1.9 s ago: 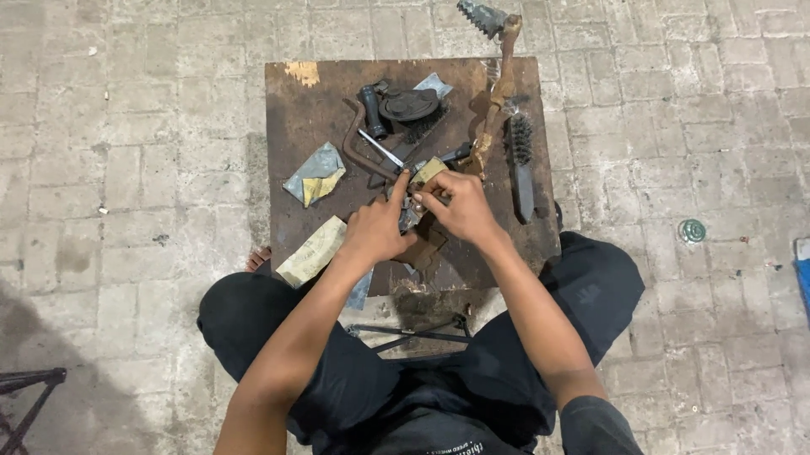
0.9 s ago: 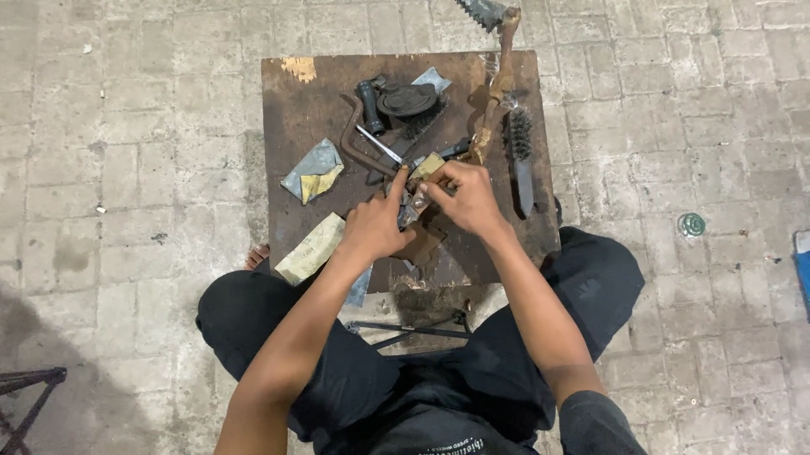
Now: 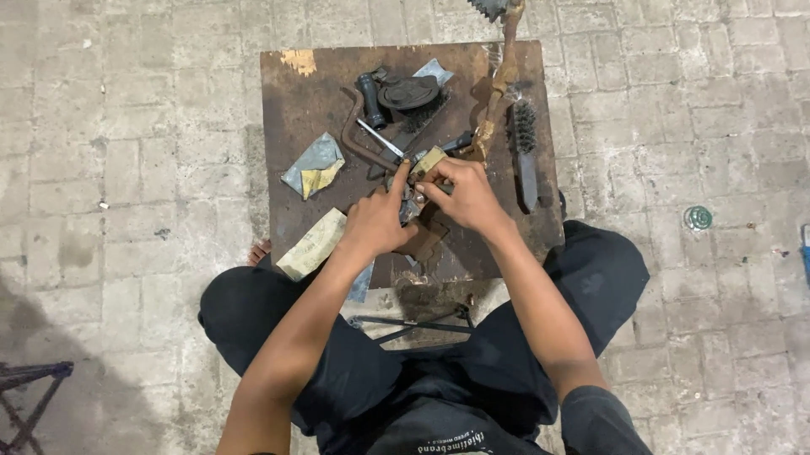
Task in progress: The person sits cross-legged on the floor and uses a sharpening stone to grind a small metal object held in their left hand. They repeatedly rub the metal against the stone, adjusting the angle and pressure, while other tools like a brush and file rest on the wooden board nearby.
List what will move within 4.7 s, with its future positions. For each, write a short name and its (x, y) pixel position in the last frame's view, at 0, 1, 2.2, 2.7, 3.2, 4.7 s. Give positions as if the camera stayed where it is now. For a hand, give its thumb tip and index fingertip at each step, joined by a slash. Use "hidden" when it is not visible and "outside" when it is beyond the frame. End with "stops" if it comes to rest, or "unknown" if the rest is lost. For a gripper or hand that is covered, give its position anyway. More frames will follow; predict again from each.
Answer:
right hand: (424, 186)/(428, 189) (421, 187)/(427, 187) (426, 191)/(434, 190) (414, 196)/(432, 202) (418, 198)/(436, 205) (425, 190)/(442, 198)

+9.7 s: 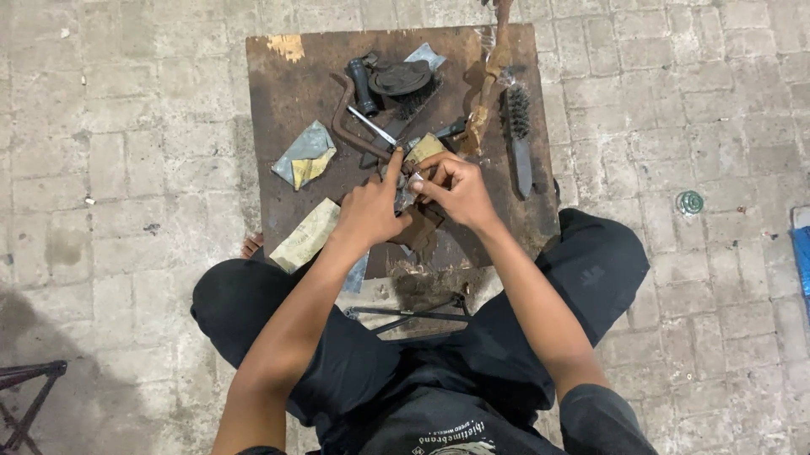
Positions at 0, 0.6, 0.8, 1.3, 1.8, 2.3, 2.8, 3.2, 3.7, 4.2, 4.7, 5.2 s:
small folded piece of sandpaper: (416, 181) (416, 182) (417, 185) (417, 182) (417, 185) (420, 182) (417, 182) (417, 183) (419, 194) (422, 197) (438, 195) (438, 193)
right hand: (415, 184)/(434, 192) (414, 183)/(433, 191) (414, 191)/(436, 195) (413, 185)/(433, 194) (415, 191)/(436, 197) (425, 176)/(444, 187) (422, 184)/(428, 191) (420, 185)/(425, 187) (414, 192)/(424, 192) (416, 195)/(428, 197) (428, 196)/(434, 191) (424, 196)/(437, 191)

